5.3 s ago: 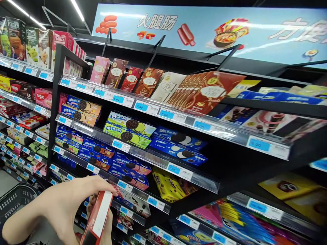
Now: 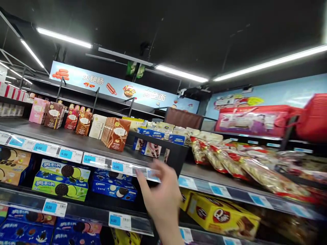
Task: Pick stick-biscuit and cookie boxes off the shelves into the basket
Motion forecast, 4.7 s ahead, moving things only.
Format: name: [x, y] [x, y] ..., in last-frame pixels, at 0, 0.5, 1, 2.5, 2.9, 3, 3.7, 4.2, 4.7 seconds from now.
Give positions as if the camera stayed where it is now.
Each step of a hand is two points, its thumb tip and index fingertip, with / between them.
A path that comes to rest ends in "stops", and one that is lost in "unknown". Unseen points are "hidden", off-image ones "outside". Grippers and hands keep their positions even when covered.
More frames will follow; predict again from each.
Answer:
brown chocolate stick-biscuit box: [120, 135] [119, 136] outside hidden hidden hidden hidden hidden hidden
right hand: [127, 152]/[147, 143] [112, 124]/[132, 118] outside/[70, 192] unknown

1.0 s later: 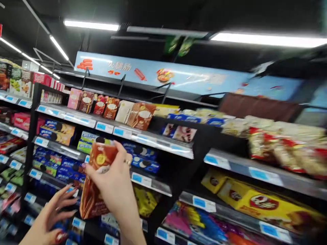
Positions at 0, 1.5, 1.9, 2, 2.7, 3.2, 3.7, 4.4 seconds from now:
brown chocolate stick-biscuit box: [98, 180] outside outside outside outside [45, 241] outside outside
left hand: [61, 234]/[73, 189] outside outside outside outside/[25, 236] outside outside/[15, 241] outside
right hand: [89, 160]/[115, 140] outside/[57, 209] unknown

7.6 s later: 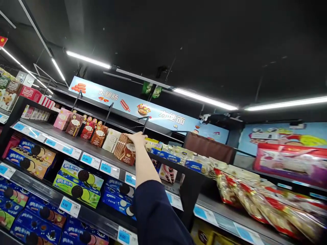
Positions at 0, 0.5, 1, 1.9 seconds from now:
brown chocolate stick-biscuit box: [131, 151] [143, 147] hidden hidden
brown chocolate stick-biscuit box: [127, 148] [136, 143] outside hidden
right hand: [125, 132]/[141, 134] [140, 129]/[154, 130] [70, 206]/[71, 174] outside

